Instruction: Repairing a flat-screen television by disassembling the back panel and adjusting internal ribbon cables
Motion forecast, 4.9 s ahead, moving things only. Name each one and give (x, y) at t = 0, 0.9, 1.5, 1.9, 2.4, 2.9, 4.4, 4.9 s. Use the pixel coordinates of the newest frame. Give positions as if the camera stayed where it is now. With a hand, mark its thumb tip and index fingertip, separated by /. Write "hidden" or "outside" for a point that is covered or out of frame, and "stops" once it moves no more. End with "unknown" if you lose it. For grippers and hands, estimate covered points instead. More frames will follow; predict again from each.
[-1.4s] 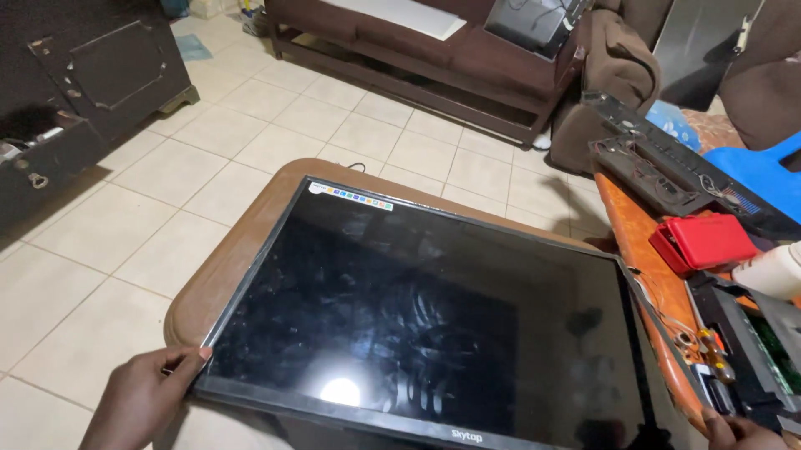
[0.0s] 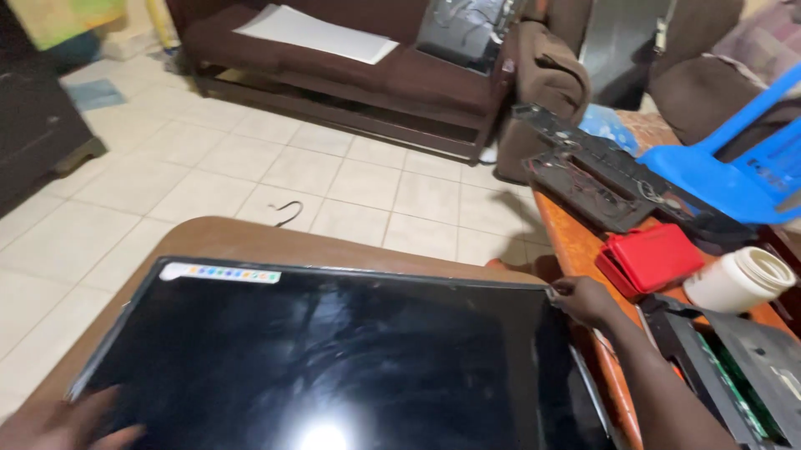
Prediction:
flat-screen TV with thin black bezel: (344, 375) (327, 358) (325, 360) (346, 378) (212, 401) (208, 403) outside outside
right hand: (548, 297)/(552, 286) (540, 282)/(538, 276) (537, 286)/(529, 275) (556, 301)/(553, 297) (387, 312)/(372, 292) outside outside outside

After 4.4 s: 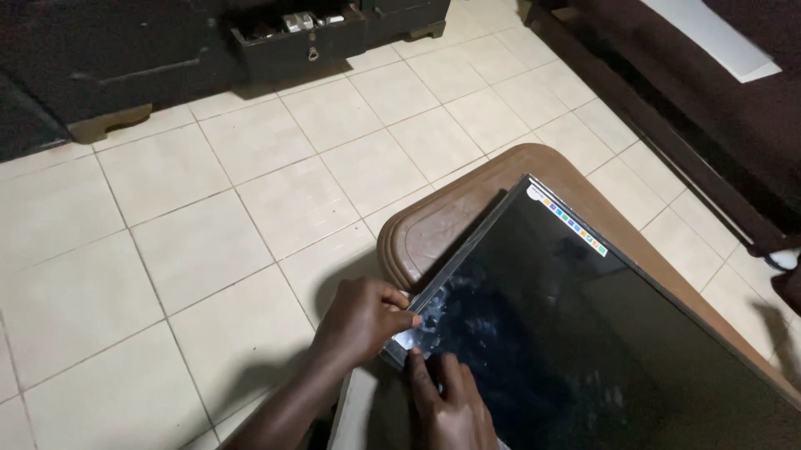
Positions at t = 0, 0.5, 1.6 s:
flat-screen TV with thin black bezel: (576, 356) (573, 353) (546, 319)
left hand: (420, 321)/(409, 311) (414, 312)/(404, 312) (383, 344)/(376, 353)
right hand: (415, 392)/(413, 346) (423, 414)/(408, 344) (401, 345)/(383, 326)

